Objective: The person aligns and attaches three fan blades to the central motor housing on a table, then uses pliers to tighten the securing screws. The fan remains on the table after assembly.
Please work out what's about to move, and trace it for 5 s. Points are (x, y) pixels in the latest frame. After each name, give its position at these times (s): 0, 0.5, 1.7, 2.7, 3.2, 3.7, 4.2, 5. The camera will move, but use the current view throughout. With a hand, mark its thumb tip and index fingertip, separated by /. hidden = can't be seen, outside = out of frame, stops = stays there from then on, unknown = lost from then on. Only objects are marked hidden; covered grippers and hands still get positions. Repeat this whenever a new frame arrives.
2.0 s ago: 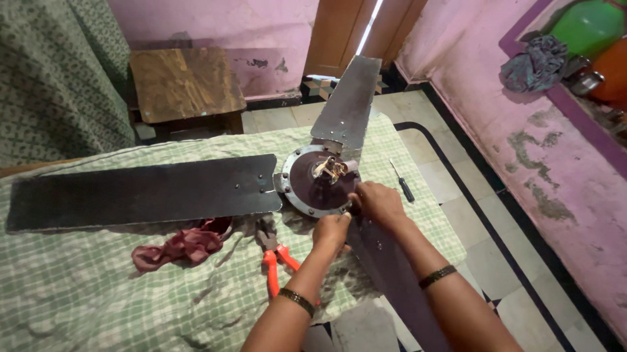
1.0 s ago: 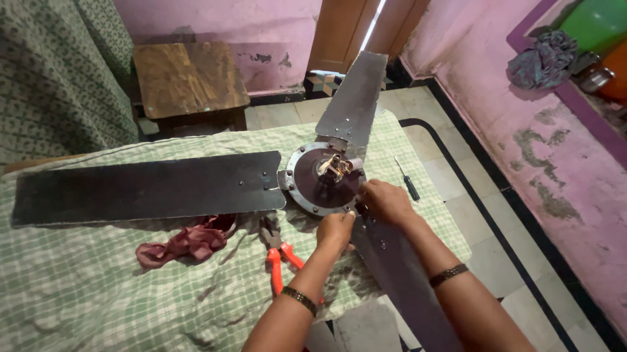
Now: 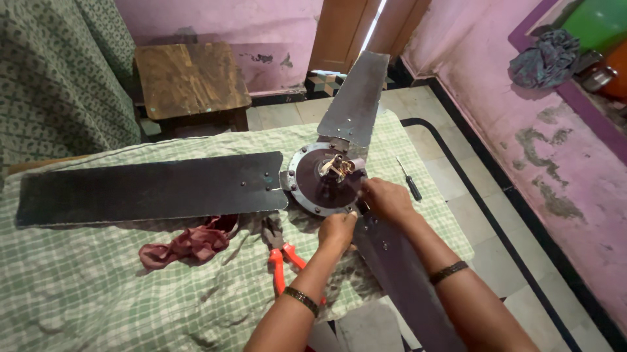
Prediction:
black-handled screwdriver: (409, 182) (409, 182) (409, 182) (409, 184) (409, 172) (390, 183) (393, 184) (376, 190)
left hand: (354, 212)/(353, 231) (355, 212)/(354, 229) (353, 211)/(353, 229) (354, 203)/(358, 193) (368, 193)/(366, 175) (363, 192)/(367, 185) (370, 193)/(366, 186) (352, 160)/(345, 138)
right hand: (360, 196)/(366, 195) (358, 194)/(362, 192) (360, 201)/(365, 198) (410, 206)/(413, 194) (422, 165)/(422, 154) (396, 177)/(386, 168) (393, 177)/(383, 168) (373, 191)/(373, 190)

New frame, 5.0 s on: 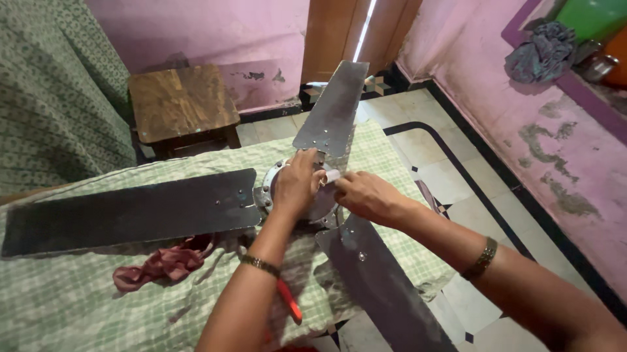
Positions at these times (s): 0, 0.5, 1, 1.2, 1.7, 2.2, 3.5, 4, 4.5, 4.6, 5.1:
left hand: (321, 171)/(312, 151) (318, 178)/(316, 171) stops
right hand: (345, 201)/(346, 200) (335, 196)/(343, 195) (341, 192)/(351, 197) (352, 194)/(361, 197) (349, 200)/(353, 200) (347, 201)/(357, 202) (345, 202)/(354, 192) (354, 200)/(355, 198) stops

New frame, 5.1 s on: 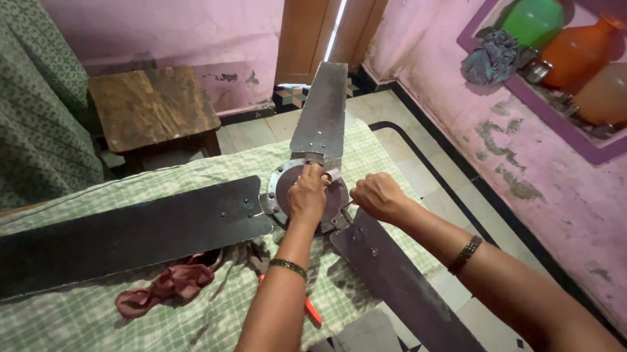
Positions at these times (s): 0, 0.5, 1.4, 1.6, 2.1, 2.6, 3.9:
black-handled screwdriver: (353, 201) (367, 201) (402, 203) (399, 208) (402, 209) (405, 218) (405, 218)
left hand: (326, 176)/(318, 174) (329, 185)/(318, 162) (410, 210)/(405, 211) (409, 212)/(402, 216) (409, 208)/(401, 212) (389, 192)/(382, 188) (334, 192)/(331, 186)
right hand: (357, 199)/(367, 199) (364, 203)/(375, 200) (405, 211)/(400, 203) (402, 216)/(399, 209) (405, 208)/(403, 200) (392, 193)/(385, 186) (352, 217)/(350, 210)

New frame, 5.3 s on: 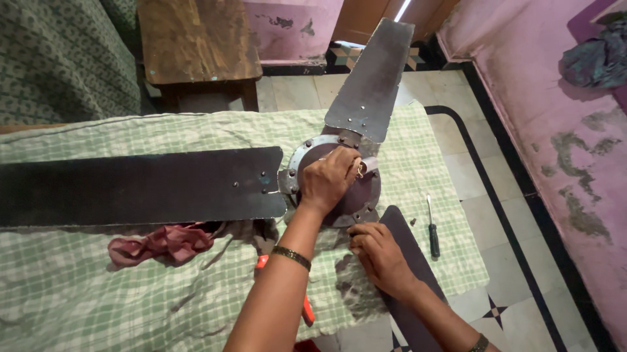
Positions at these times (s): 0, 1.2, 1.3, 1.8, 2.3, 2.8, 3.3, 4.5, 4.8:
dark fan blade: (416, 288) (421, 290) (420, 290) (426, 292) (429, 295) (418, 295) (411, 296) stops
left hand: (360, 158)/(355, 155) (359, 160)/(354, 156) (359, 160)/(353, 157) (356, 161)/(351, 157) (351, 176)/(344, 151) (352, 169)/(341, 158) stops
right hand: (355, 249)/(355, 244) (358, 256)/(364, 222) (364, 253)/(361, 221) (370, 265)/(361, 232) (361, 268)/(362, 239) (361, 259)/(361, 233) stops

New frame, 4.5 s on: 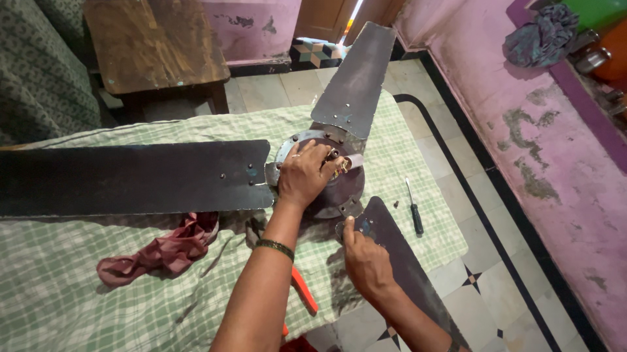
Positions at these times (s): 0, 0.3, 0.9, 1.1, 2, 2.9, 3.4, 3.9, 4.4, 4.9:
dark fan blade: (406, 274) (405, 273) (393, 278) stops
right hand: (357, 245)/(353, 218) (356, 244)/(353, 219) (368, 225)/(364, 215) (367, 211)/(361, 203) (348, 210)/(346, 203) (347, 212)/(346, 204) (345, 209)/(349, 204) (352, 211)/(351, 202) (346, 212)/(346, 206) (347, 213)/(345, 205)

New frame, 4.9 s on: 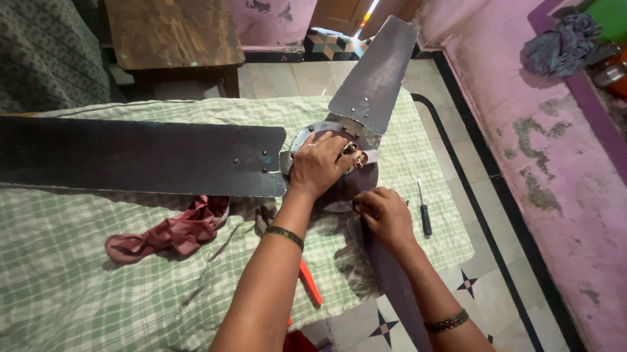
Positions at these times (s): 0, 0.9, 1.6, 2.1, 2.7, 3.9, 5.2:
small dark screw: (408, 202) (408, 202) hidden hidden (392, 188) (363, 200) hidden
left hand: (358, 154)/(343, 143) (379, 144)/(361, 114) (407, 208)/(403, 204) (418, 200)/(417, 197) (392, 191)/(391, 185) (355, 201)/(352, 188) (355, 201)/(351, 190)
right hand: (358, 208)/(357, 200) (421, 198)/(418, 192) (418, 213)/(419, 206) (421, 205)/(422, 200) (396, 193)/(389, 187) (372, 200)/(370, 194) (365, 208)/(362, 199)

